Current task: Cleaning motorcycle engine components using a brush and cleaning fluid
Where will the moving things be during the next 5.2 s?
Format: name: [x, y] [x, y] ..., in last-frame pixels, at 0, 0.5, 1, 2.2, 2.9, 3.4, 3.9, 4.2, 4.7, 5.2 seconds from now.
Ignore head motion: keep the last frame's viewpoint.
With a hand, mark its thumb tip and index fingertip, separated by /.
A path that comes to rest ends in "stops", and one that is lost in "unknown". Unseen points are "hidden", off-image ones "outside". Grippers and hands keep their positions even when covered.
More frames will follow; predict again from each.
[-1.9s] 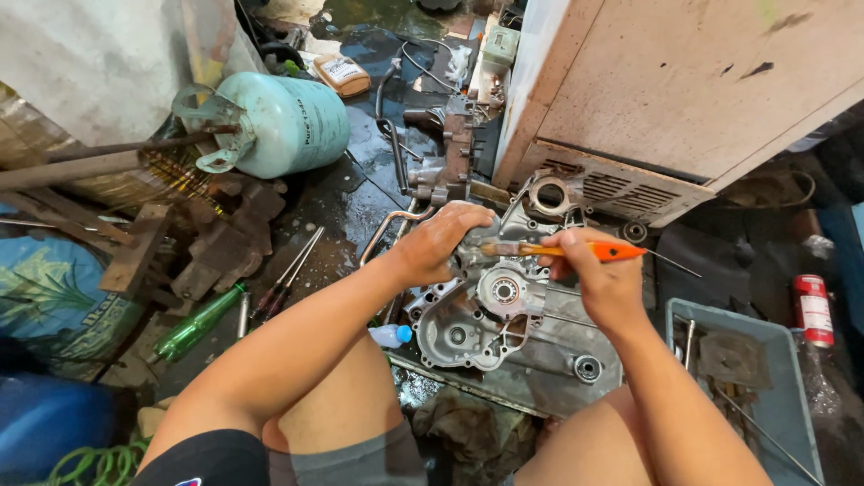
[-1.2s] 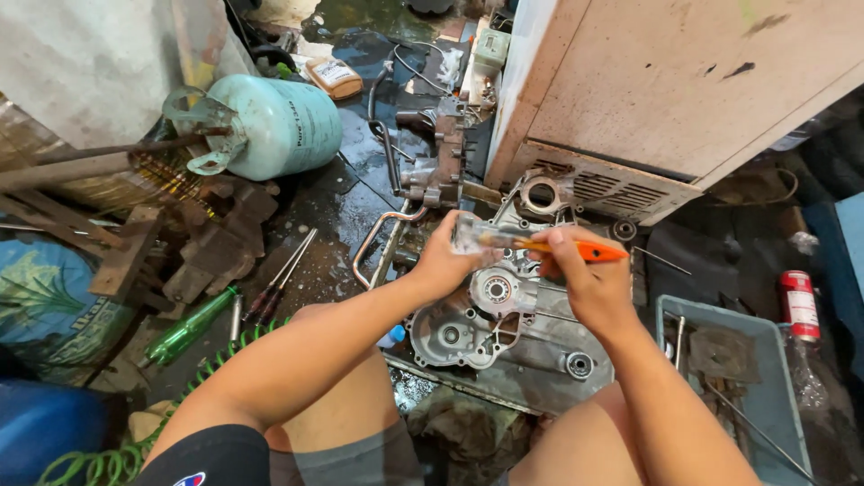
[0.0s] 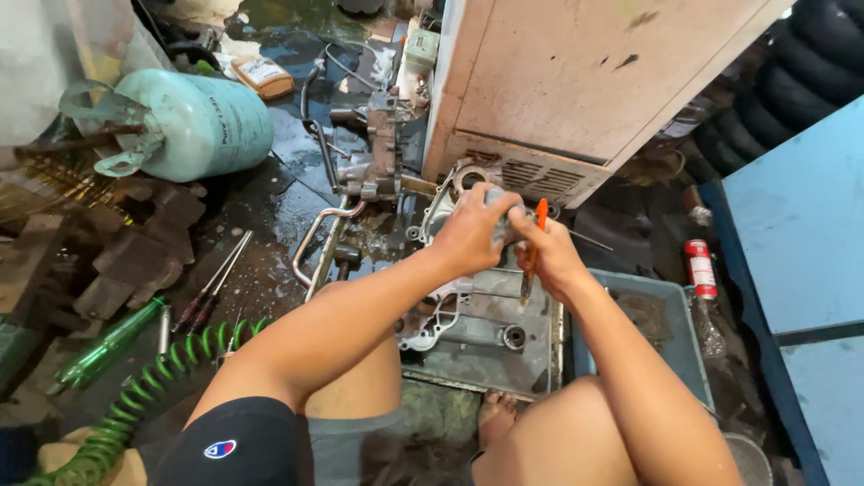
orange-handled paintbrush: [535, 246] [594, 246] [597, 223] [630, 241] [601, 233] [557, 235] [565, 225] [557, 228] [523, 230] [520, 240]
small silver metal engine part: [502, 216] [572, 201] [589, 184] [546, 168] [495, 225] [466, 237] [482, 244] [485, 246] [463, 243] [465, 235]
left hand: [501, 243]/[520, 200] [574, 233]/[562, 160] [634, 187]/[603, 205] [561, 140]/[543, 156] [498, 188]/[491, 211] [467, 208]/[470, 225] [482, 223]/[485, 236] [482, 223]/[483, 240] [462, 210]/[462, 230] [466, 207]/[461, 225]
right hand: [519, 212]/[522, 233] [595, 208]/[590, 218] [589, 199]/[585, 212] [656, 209]/[611, 217] [602, 223]/[580, 227] [552, 230]/[536, 230] [559, 219]/[546, 226] [546, 218]/[533, 229] [513, 226]/[504, 243] [510, 229]/[502, 245]

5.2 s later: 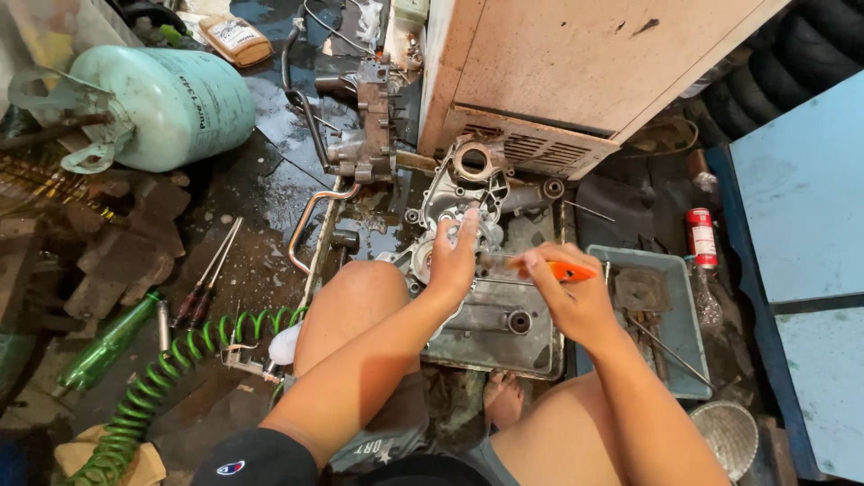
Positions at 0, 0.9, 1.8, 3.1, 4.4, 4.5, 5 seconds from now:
orange-handled paintbrush: [540, 267] [594, 243] [612, 240] [599, 258] [598, 234] [584, 243] [557, 250]
small silver metal engine part: [473, 240] [492, 248] [505, 258] [507, 274] [495, 243] [493, 242] [481, 239]
left hand: [474, 212]/[467, 226] [489, 207]/[489, 232] [515, 255]/[501, 250] [521, 294]/[506, 271] [481, 208]/[490, 222] [481, 202]/[492, 215] [467, 196]/[464, 209]
right hand: [529, 255]/[519, 271] [602, 218]/[573, 227] [627, 216]/[595, 230] [592, 232]/[575, 259] [596, 216]/[574, 230] [591, 218]/[570, 234] [542, 244]/[538, 248]

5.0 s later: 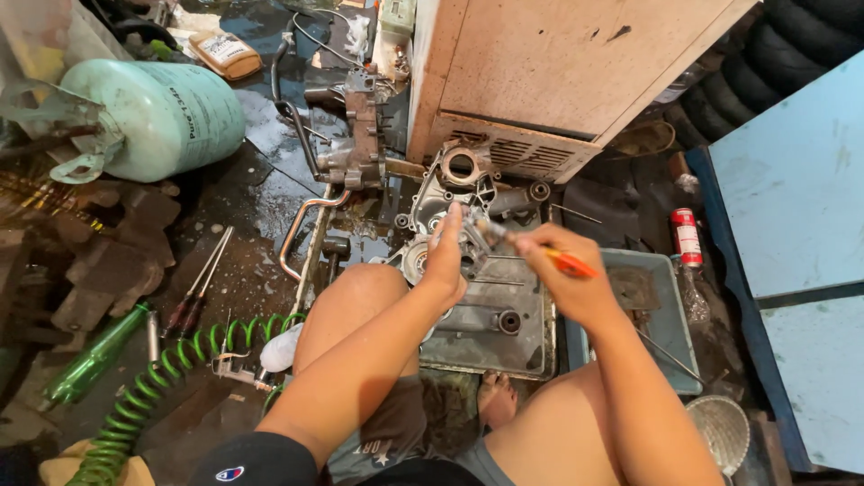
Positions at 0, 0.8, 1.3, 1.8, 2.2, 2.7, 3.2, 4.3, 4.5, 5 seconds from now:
orange-handled paintbrush: [537, 250] [523, 266] [525, 261] [532, 258] [530, 265] [538, 257] [559, 241] [519, 221] [515, 222] [515, 211]
small silver metal engine part: [467, 243] [470, 244] [470, 245] [471, 247] [473, 246] [475, 243] [475, 241] [455, 209] stops
left hand: [451, 200]/[450, 214] [461, 208]/[461, 224] [453, 213]/[464, 209] [466, 217]/[476, 234] [463, 216]/[471, 239] [471, 222]/[476, 240] [468, 207]/[471, 216] [452, 180]/[443, 201] [451, 176]/[446, 192] [430, 171]/[447, 187]
right hand: [523, 245]/[519, 248] [505, 258]/[505, 277] [511, 247]/[510, 269] [518, 241]/[512, 266] [506, 248]/[505, 275] [519, 239]/[520, 272] [538, 232]/[533, 259] [503, 208]/[502, 231] [501, 203]/[493, 220] [510, 197]/[497, 212]

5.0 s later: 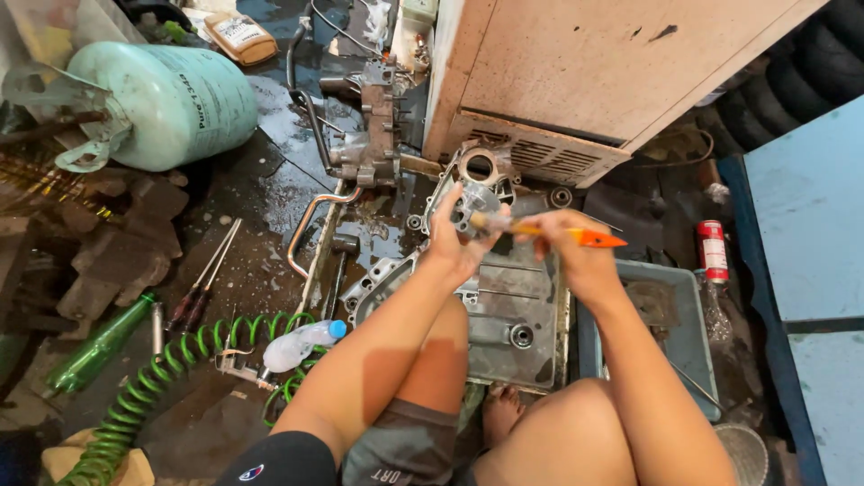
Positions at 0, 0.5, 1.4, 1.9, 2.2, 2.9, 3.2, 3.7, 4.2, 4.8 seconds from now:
orange-handled paintbrush: [548, 231] [556, 237] [591, 222] [614, 215] [564, 239] [562, 245] [542, 235] [580, 251] [582, 244] [612, 226]
small silver metal engine part: [477, 213] [485, 215] [485, 211] [501, 217] [513, 223] [523, 221] [502, 235] [503, 232] [504, 237] [507, 227]
left hand: [454, 179]/[470, 194] [460, 183]/[492, 187] [477, 195]/[486, 194] [498, 224]/[495, 208] [540, 250]/[520, 213] [512, 229]/[505, 193] [495, 208]/[517, 214] [493, 203]/[507, 210] [495, 203]/[506, 209] [502, 219]/[516, 212]
right hand: [544, 216]/[528, 230] [542, 222]/[528, 237] [580, 207]/[559, 210] [608, 199]/[585, 202] [553, 202]/[533, 217] [547, 216]/[540, 228] [526, 232]/[524, 217] [571, 244]/[560, 252] [581, 227]/[567, 236] [619, 210]/[592, 223]

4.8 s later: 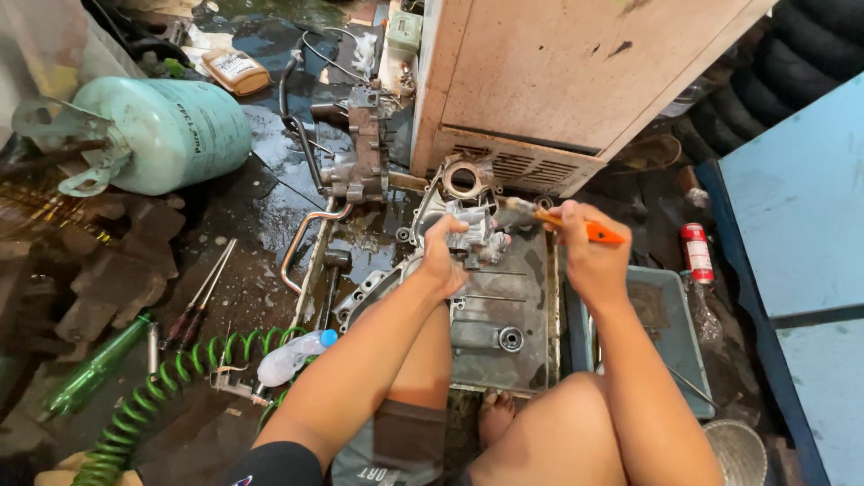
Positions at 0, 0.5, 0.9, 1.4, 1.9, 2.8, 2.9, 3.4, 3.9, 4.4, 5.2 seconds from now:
orange-handled paintbrush: [562, 221] [563, 227] [569, 226] [568, 230] [545, 235] [528, 249] [515, 256] [538, 236] [548, 235] [571, 218] [588, 234]
left hand: [468, 222]/[482, 216] [469, 224]/[490, 218] [474, 229]/[492, 221] [477, 236]/[487, 217] [468, 227]/[465, 207] [454, 203]/[474, 223] [453, 201]/[471, 223] [459, 216]/[473, 225] [465, 219]/[478, 225] [462, 215]/[486, 220] [504, 246]/[487, 214]
right hand: [566, 206]/[545, 219] [564, 207]/[542, 221] [560, 211]/[544, 225] [563, 212]/[542, 228] [543, 222]/[525, 241] [515, 237]/[509, 259] [510, 240]/[506, 264] [536, 222]/[521, 238] [545, 220]/[529, 236] [580, 202]/[554, 218] [598, 210]/[567, 224]

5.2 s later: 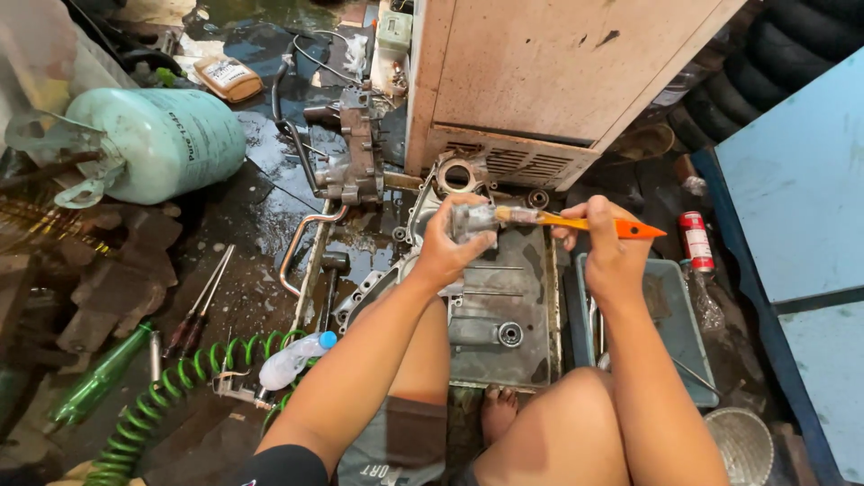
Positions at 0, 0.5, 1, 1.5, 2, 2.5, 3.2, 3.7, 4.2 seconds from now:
orange-handled paintbrush: [581, 224] [573, 219] [565, 225] [525, 265] [528, 251] [557, 237] [527, 241] [567, 222] [525, 245]
small silver metal engine part: [474, 224] [479, 228] [480, 229] [493, 242] [495, 228] [464, 226] [459, 225] [471, 225] [474, 226]
left hand: [498, 240]/[480, 208] [498, 241]/[482, 224] [498, 242]/[477, 221] [506, 261]/[500, 229] [474, 194]/[474, 194] [454, 195]/[450, 199] [454, 198]/[443, 200] [468, 201]/[463, 196] [455, 198]/[457, 196]
right hand: [589, 199]/[559, 215] [566, 206]/[545, 225] [565, 200]/[550, 222] [506, 233]/[500, 239] [505, 232]/[505, 230] [560, 209]/[531, 231] [525, 221]/[512, 240] [555, 207]/[538, 219] [515, 232]/[505, 250]

